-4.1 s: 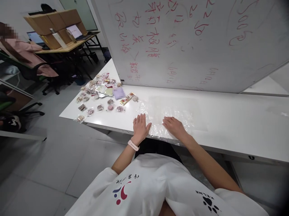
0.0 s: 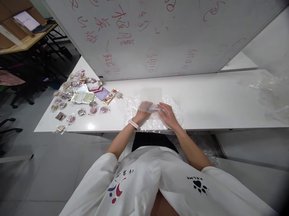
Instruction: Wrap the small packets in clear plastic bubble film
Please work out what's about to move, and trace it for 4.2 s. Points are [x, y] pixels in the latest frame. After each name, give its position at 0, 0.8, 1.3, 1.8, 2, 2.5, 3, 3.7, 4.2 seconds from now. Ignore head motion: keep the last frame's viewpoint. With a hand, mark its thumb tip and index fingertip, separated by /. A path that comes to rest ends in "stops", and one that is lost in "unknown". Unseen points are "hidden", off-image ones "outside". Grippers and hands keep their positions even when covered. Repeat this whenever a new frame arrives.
clear bubble film sheet: [150, 101] [145, 102] [152, 102] [156, 98] [156, 98] [157, 98] [157, 98] [156, 100] [155, 98]
left hand: [154, 110]/[153, 106] [134, 106]/[132, 103] [153, 104]/[148, 106] [154, 111]/[161, 108] [154, 111]/[159, 108] [155, 110]/[156, 103] [156, 110]/[155, 105] [150, 112]/[156, 106] [154, 98]/[150, 103]
right hand: [159, 111]/[156, 106] [155, 108]/[152, 107] [155, 109]/[151, 106] [165, 105]/[163, 99] [160, 110]/[156, 105] [158, 113]/[156, 104] [163, 113]/[155, 107] [160, 115]/[154, 106] [159, 97]/[158, 101]

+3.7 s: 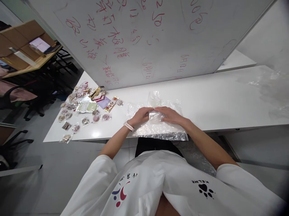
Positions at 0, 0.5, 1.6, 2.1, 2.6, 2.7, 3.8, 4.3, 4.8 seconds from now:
small white and pink packet: [154, 113] [154, 107] [185, 89] [203, 80] [220, 71] [222, 69] stops
clear bubble film sheet: [155, 105] [154, 103] [189, 88] [206, 79] [221, 70] stops
red and white packet: [99, 98] [99, 98] [99, 98] [99, 98] [99, 98] [99, 98] [99, 98] [116, 103] [137, 109]
left hand: [150, 117]/[155, 110] [152, 103]/[149, 108] [153, 99]/[153, 97] [154, 101]/[153, 97] [154, 102]/[154, 97] [154, 102]/[154, 97] [116, 108]/[114, 104] unknown
right hand: [160, 119]/[153, 110] [157, 102]/[157, 105] [190, 86]/[193, 88] unknown

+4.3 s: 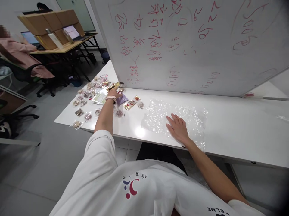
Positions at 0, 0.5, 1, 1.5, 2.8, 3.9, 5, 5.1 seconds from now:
red and white packet: [132, 101] [153, 113] [180, 128] [179, 131] [178, 131] [177, 134] [177, 132] [178, 134]
clear bubble film sheet: [175, 122] [175, 122] [175, 122] [175, 122] [184, 125] [181, 125] stops
right hand: [168, 124]/[167, 118] [169, 123]/[167, 117] [184, 123]/[176, 119] [185, 128]/[179, 122] [211, 132]/[210, 136] [176, 135]/[173, 133] [192, 142]/[192, 139] [190, 138]/[190, 136]

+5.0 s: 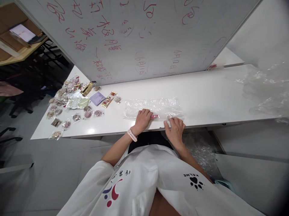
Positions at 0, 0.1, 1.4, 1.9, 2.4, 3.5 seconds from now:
red and white packet: [154, 116] [155, 118] hidden hidden hidden [152, 111]
clear bubble film sheet: [154, 109] [153, 109] [139, 112] [147, 111] [153, 110] [152, 109]
left hand: [151, 116]/[152, 114] [152, 119]/[153, 115] [134, 127]/[125, 122] [140, 117]/[141, 115] [155, 122]/[156, 115] [149, 109]/[144, 101]
right hand: [166, 122]/[167, 120] [163, 119]/[166, 117] [144, 127]/[141, 120] [145, 125]/[142, 121] [155, 126]/[152, 128] [154, 109]/[157, 105]

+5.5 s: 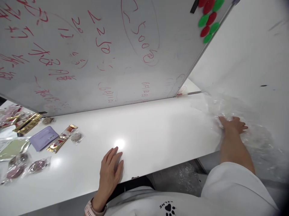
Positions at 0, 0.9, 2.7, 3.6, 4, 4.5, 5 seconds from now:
heap of clear plastic film: hidden [145, 148] outside stops
clear plastic film sheet: hidden hidden [81, 129] [95, 184] [91, 176] [103, 167] [112, 156]
left hand: [120, 161]/[122, 154] [119, 163]/[117, 152] outside [26, 213]/[68, 185] outside [71, 165]/[72, 167] [64, 148]/[60, 141]

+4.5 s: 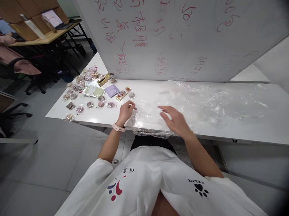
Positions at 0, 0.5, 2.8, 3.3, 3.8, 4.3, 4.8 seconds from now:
green and silver pouch: [95, 92] [95, 92] hidden [98, 79] [150, 107] [158, 113] [156, 114]
left hand: [135, 105]/[135, 107] [124, 98]/[121, 93] unknown
right hand: [162, 113]/[159, 105] [155, 106]/[153, 101] stops

